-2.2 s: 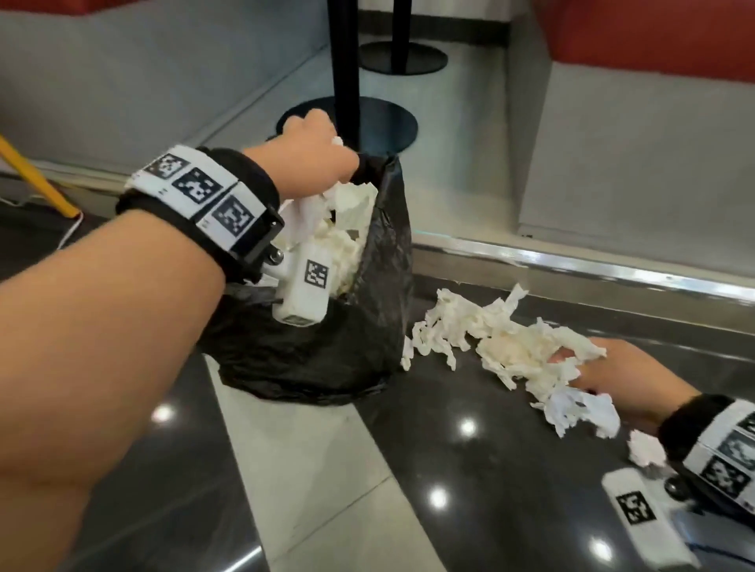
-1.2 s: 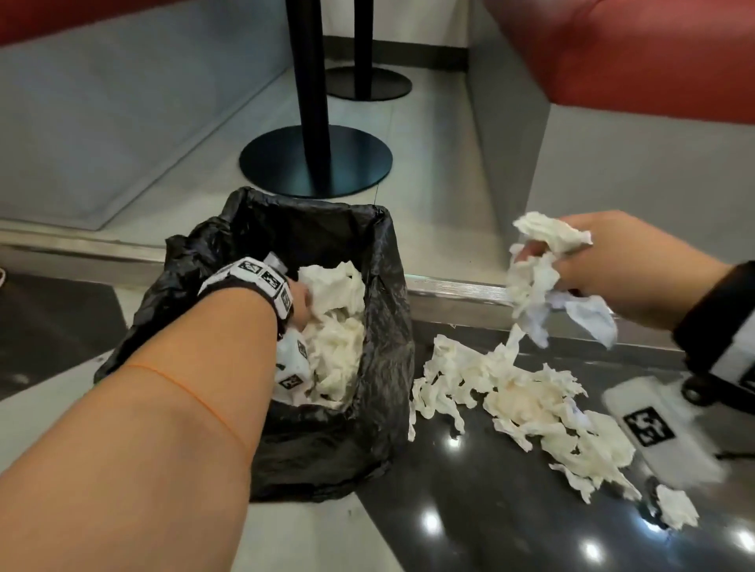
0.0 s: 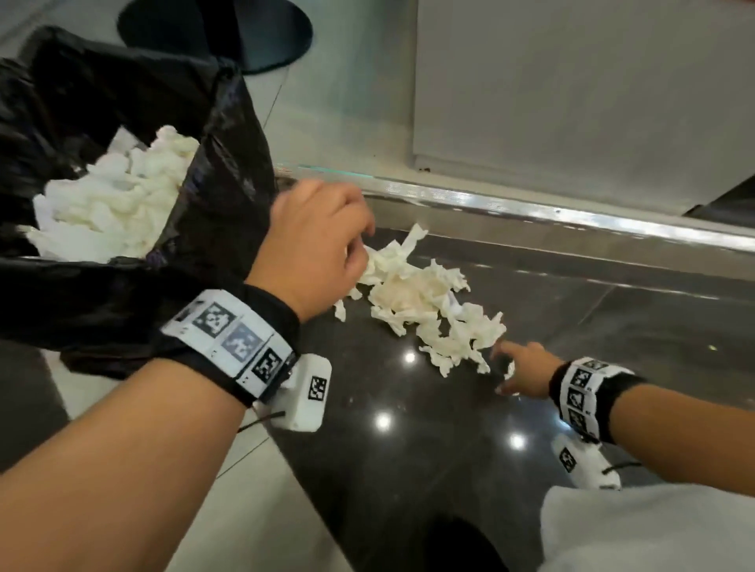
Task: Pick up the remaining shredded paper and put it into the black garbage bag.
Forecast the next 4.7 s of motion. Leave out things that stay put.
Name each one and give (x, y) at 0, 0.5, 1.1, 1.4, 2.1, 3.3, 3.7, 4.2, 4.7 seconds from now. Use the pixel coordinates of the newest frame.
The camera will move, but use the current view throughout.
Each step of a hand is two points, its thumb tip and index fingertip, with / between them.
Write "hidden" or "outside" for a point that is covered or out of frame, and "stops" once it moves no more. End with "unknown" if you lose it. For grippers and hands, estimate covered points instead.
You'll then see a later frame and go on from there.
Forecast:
small wad of white paper scraps: hidden hidden hidden (389, 322) (321, 333) (309, 356) (291, 325) (281, 333) (319, 344)
white and beige crumpled paper: (408, 297) (408, 297) (419, 296) (438, 275) (415, 297) (386, 280) (403, 269) (417, 252) (402, 337)
left hand: (352, 242)/(363, 237) (327, 314)/(335, 312) (387, 343)/(367, 298) (414, 309)/(416, 296) (315, 344)/(317, 341) (321, 356)/(311, 354) (303, 323)/(292, 310) (281, 331)/(282, 309) (327, 340)/(314, 336)
right hand: (495, 396)/(493, 364) (467, 337)/(481, 328) (431, 302)/(458, 304) (386, 297)/(381, 302) (430, 339)/(437, 338) (389, 272)/(385, 262) (397, 234)/(401, 243) (399, 238)/(396, 232) (402, 318)/(394, 304)

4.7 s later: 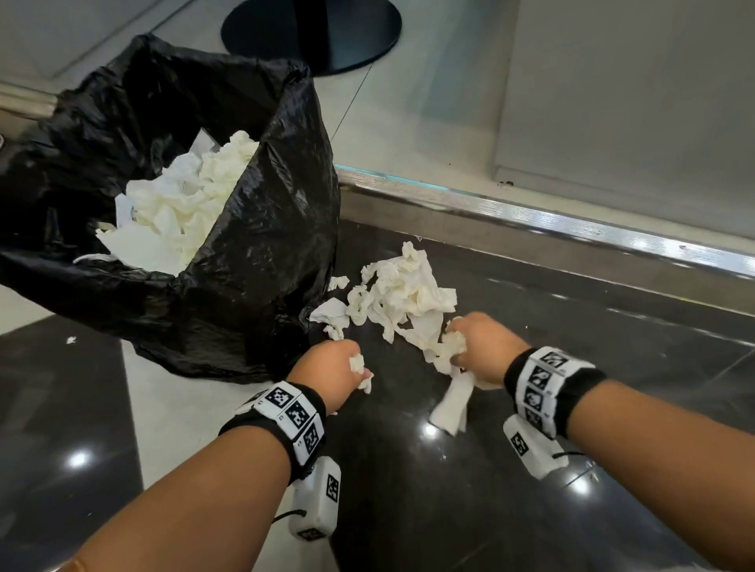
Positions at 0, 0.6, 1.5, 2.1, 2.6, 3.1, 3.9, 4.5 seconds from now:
small wad of white paper scraps: (359, 370) (348, 333) outside hidden hidden hidden hidden hidden
white and beige crumpled paper: (454, 372) (497, 337) (512, 336) (519, 45) (182, 163) (165, 212) stops
left hand: (368, 369)/(355, 360) (343, 355)/(349, 324) outside (200, 135)/(195, 97) outside unknown
right hand: (457, 355)/(450, 337) (492, 323)/(503, 332) (503, 325)/(506, 327) (468, 40)/(480, 46) (94, 117)/(156, 84) unknown

